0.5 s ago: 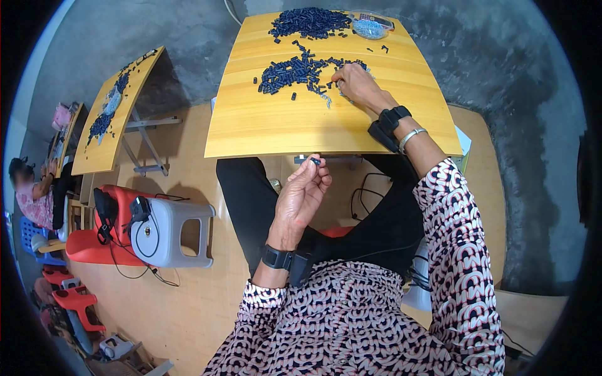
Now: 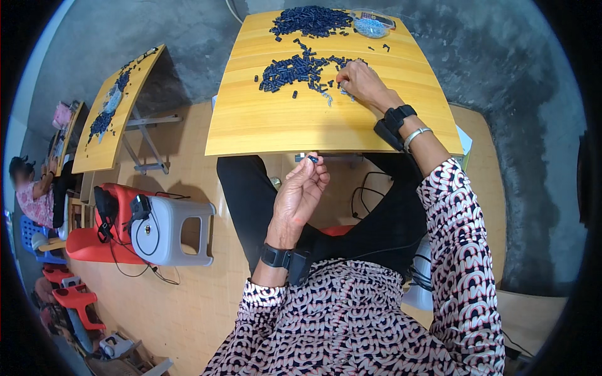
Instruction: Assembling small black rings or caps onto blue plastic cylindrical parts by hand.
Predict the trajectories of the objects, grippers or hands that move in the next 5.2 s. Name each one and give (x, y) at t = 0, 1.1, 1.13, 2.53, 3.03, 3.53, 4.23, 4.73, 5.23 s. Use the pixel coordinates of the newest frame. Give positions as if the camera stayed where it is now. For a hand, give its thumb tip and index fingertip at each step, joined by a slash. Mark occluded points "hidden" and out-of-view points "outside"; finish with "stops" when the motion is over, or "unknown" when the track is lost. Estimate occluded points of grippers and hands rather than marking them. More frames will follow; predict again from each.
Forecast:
blue plastic cylindrical part: (312, 159) (305, 146) (306, 147) (325, 158) (328, 161) (331, 162) stops
small black cap: hidden (330, 134) (329, 139) (335, 164) (338, 167) stops
left hand: (307, 160)/(315, 156) (299, 149)/(307, 141) (301, 149)/(308, 141) (319, 160)/(327, 154) (323, 162)/(331, 156) (326, 163)/(334, 158) stops
right hand: (348, 80)/(341, 78) (344, 135)/(342, 131) (344, 142)/(342, 137) (346, 174)/(346, 163) (349, 176)/(349, 164) (351, 179)/(352, 168) (352, 181)/(352, 169) (354, 176)/(352, 168) (353, 175)/(352, 168)

